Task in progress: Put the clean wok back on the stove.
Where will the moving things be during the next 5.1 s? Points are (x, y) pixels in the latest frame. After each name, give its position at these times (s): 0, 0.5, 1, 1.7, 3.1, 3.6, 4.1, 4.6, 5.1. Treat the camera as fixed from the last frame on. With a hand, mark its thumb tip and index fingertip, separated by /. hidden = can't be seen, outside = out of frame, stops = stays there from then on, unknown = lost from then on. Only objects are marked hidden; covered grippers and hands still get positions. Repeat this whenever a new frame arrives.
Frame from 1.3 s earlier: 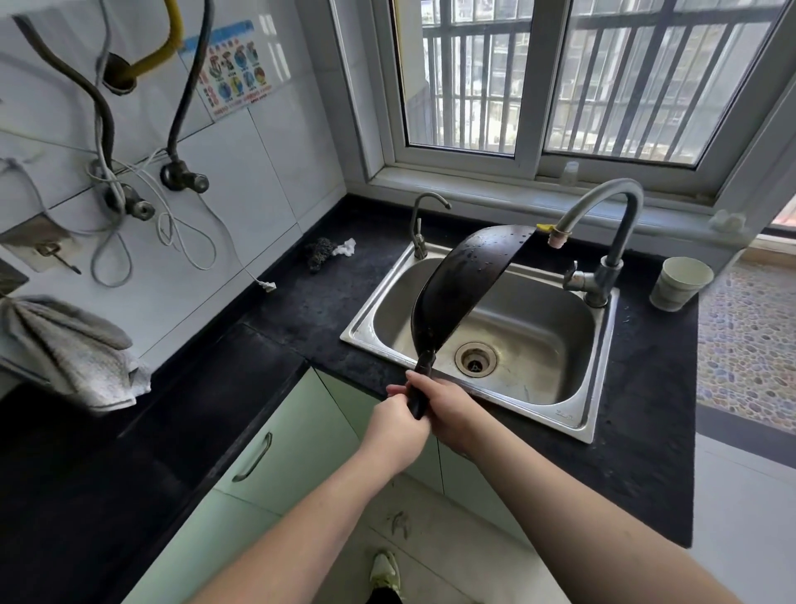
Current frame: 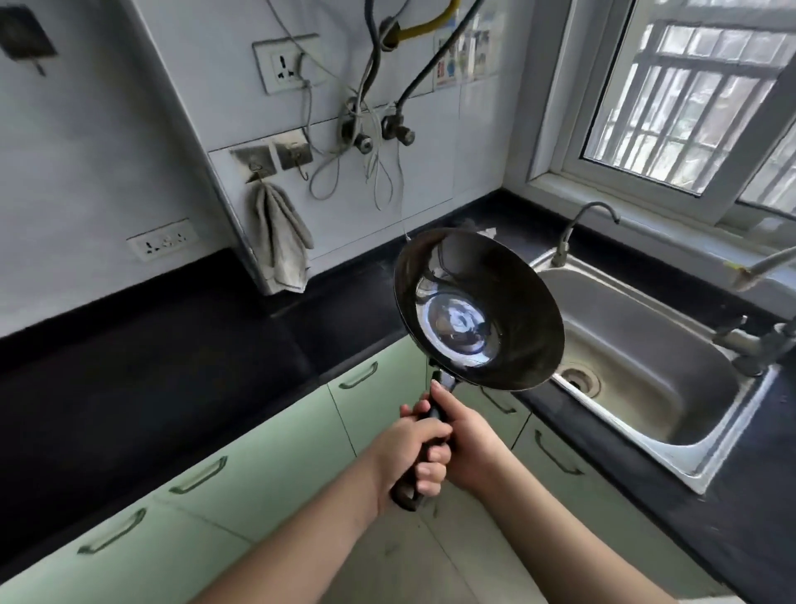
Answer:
dark wok with black handle: (478, 311) (264, 432) outside outside hidden hidden hidden hidden hidden
left hand: (449, 429)/(439, 438) (268, 589)/outside outside outside unknown
right hand: (428, 384)/(424, 410) (244, 530)/(238, 582) outside outside unknown

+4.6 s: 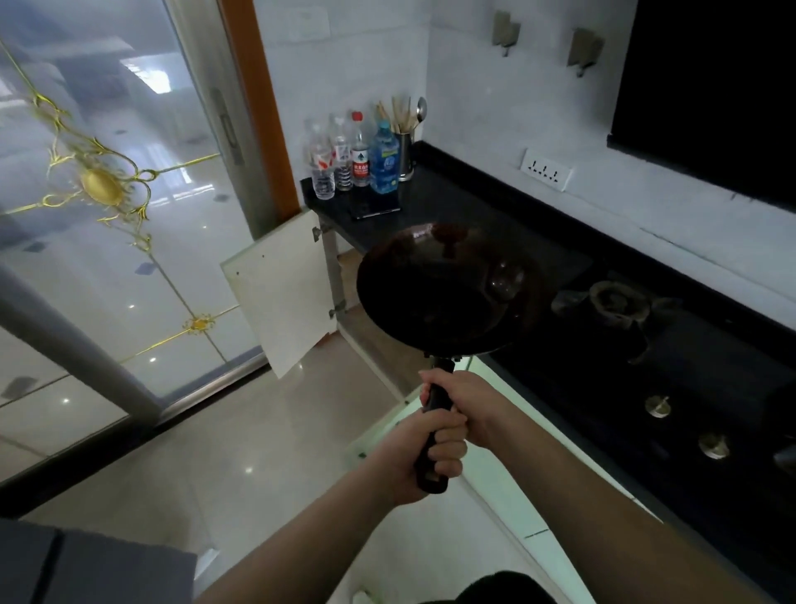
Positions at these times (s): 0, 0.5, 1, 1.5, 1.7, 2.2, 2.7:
dark wok with black handle: (453, 291) (488, 245) (509, 216) (508, 211) (510, 212) (511, 220) (517, 221)
left hand: (468, 420)/(453, 421) (483, 335)/(472, 331) (503, 283)/(493, 280) (495, 271)/(487, 268) (495, 275)/(488, 269) (476, 281)/(472, 291) (460, 273)/(453, 282)
right hand: (418, 376)/(423, 398) (449, 306)/(451, 322) (476, 265)/(477, 276) (474, 259)/(472, 267) (474, 261)/(472, 269) (467, 261)/(461, 270) (498, 285)/(485, 288)

